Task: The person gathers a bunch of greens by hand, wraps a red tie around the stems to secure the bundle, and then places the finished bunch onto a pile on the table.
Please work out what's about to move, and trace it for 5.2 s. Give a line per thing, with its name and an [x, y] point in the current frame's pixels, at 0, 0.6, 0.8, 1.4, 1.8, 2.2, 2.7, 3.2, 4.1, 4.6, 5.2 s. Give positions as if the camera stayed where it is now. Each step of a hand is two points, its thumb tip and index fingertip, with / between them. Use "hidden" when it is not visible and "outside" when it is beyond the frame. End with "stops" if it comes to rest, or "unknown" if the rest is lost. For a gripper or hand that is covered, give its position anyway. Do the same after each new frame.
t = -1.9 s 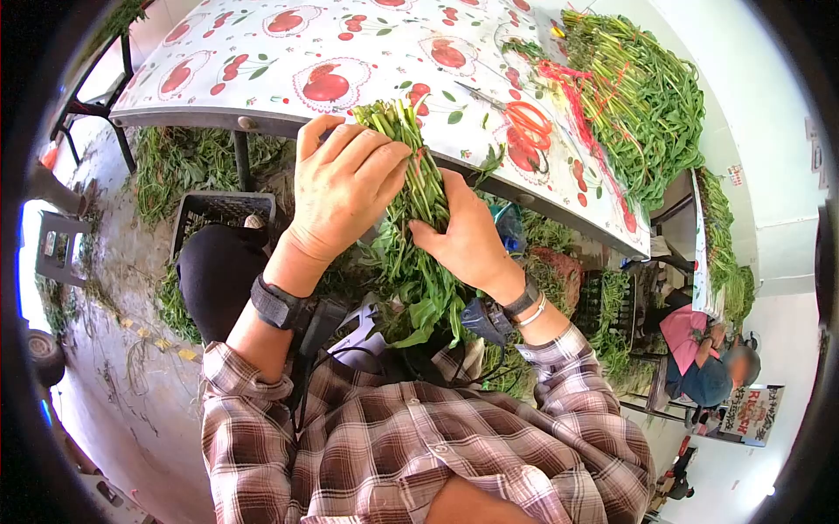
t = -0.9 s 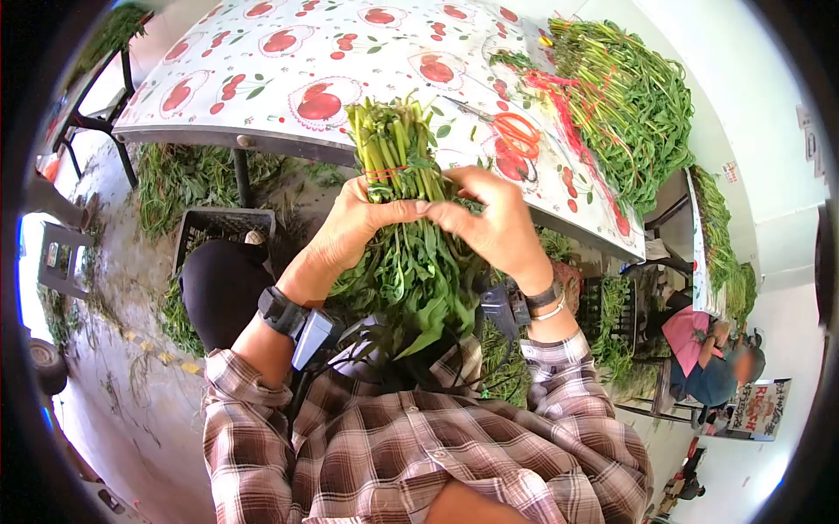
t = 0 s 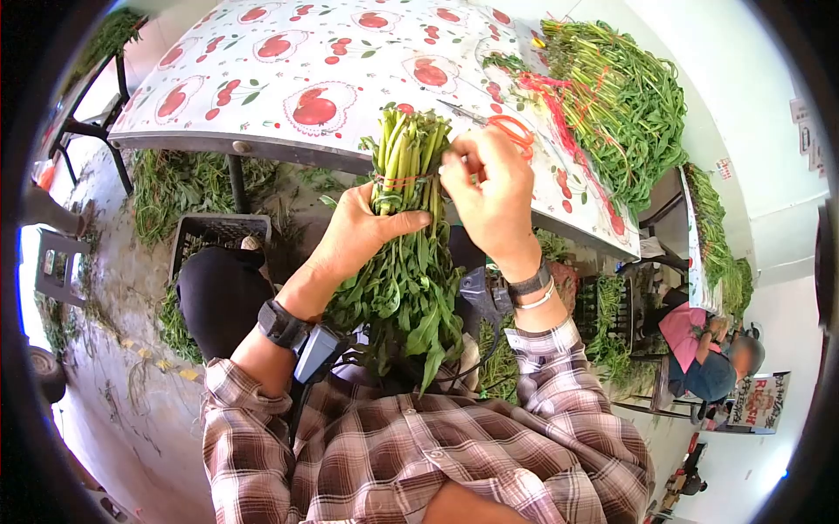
bunch of greens with red tie: [401, 236] [401, 245] [403, 244] [402, 251] [399, 257] [398, 257] [397, 256] [398, 254] [385, 235] [407, 237] [403, 248]
left hand: [426, 220]/[423, 197] [425, 232]/[428, 208] [424, 232]/[427, 206] [426, 239]/[427, 211] [423, 242]/[420, 220] [422, 244]/[423, 223] [421, 243]/[415, 221] [420, 243]/[415, 219] [402, 216]/[390, 191] [416, 234]/[377, 149] [430, 238]/[419, 207]
right hand: [452, 160]/[461, 154] [540, 130]/[544, 128] [465, 174]/[476, 158] [469, 173]/[478, 150] [451, 174]/[453, 162] [502, 135]/[499, 140] [450, 168]/[455, 163] [446, 182]/[456, 146] [384, 245]/[403, 178] [425, 195]/[418, 183] [438, 190]/[460, 150]

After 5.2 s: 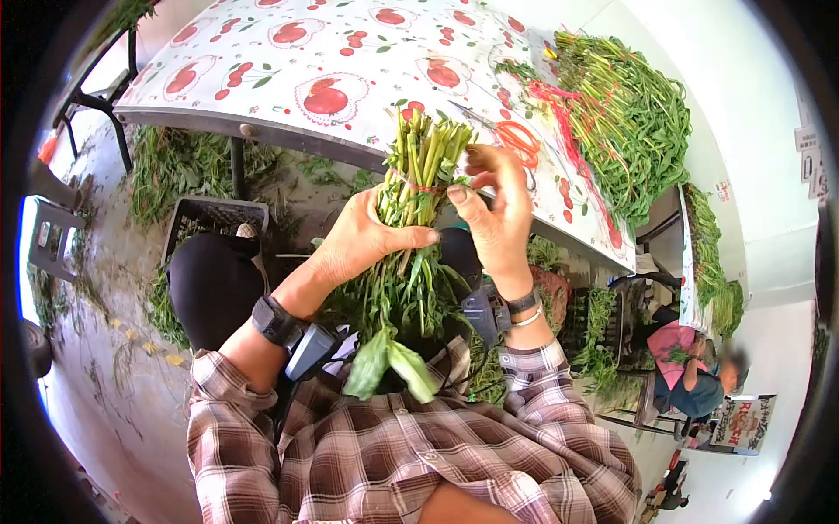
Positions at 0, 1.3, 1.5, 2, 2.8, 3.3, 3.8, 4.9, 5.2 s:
bunch of greens with red tie: [406, 245] [407, 246] [413, 251] [408, 253] [426, 252] [432, 256] [424, 254] [419, 235] [421, 222]
left hand: [435, 237]/[425, 205] [432, 237]/[423, 219] [435, 243]/[432, 214] [433, 246]/[430, 214] [450, 253]/[441, 229] [459, 257]/[448, 230] [448, 249]/[436, 233] [451, 234]/[429, 198] [446, 233]/[413, 188]
right hand: [449, 188]/[472, 151] [500, 176]/[502, 184] [474, 179]/[480, 184] [459, 183]/[470, 186] [490, 148]/[495, 161] [519, 123]/[515, 138] [485, 140]/[489, 148] [488, 169]/[504, 113] [443, 180]/[495, 106]

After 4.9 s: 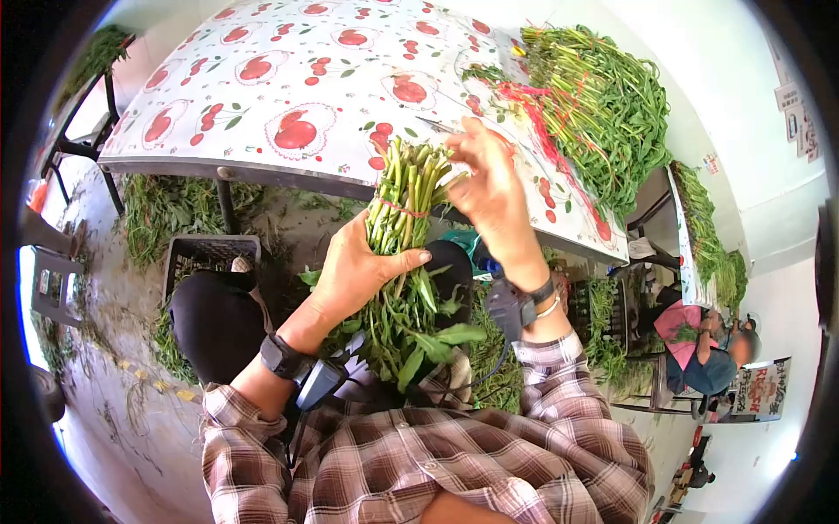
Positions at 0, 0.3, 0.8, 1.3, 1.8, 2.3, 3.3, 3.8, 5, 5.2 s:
left hand: [427, 254]/[404, 220] [423, 253]/[387, 211] [419, 244]/[408, 212] [411, 252]/[411, 225] [408, 243]/[401, 216] [425, 259]/[416, 229] [416, 247]/[409, 221] [409, 234]/[412, 210] [430, 285]/[417, 226] [424, 284]/[418, 241]
right hand: [450, 189]/[466, 125] [410, 204]/[454, 120] [432, 196]/[445, 132] [432, 195]/[440, 141] [429, 190]/[427, 168] [417, 198]/[434, 190] [419, 208]/[420, 195] [426, 189]/[429, 175] [392, 234]/[390, 190] [384, 234]/[385, 190]

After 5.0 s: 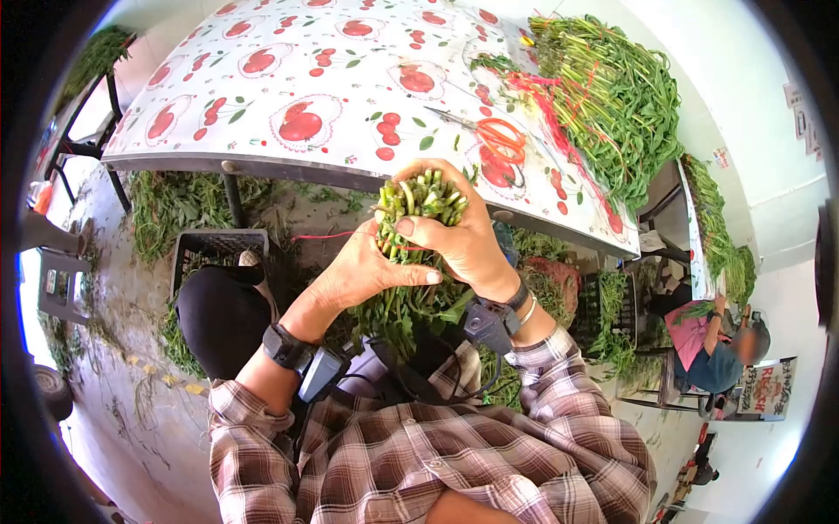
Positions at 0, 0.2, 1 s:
bunch of greens with red tie: [414, 258] [407, 262] [395, 254]
left hand: [439, 278]/[426, 218] [433, 277]/[427, 234] [420, 240]/[417, 207]
right hand: [400, 227]/[397, 181] [392, 227]/[393, 182] [501, 151]/[496, 137]

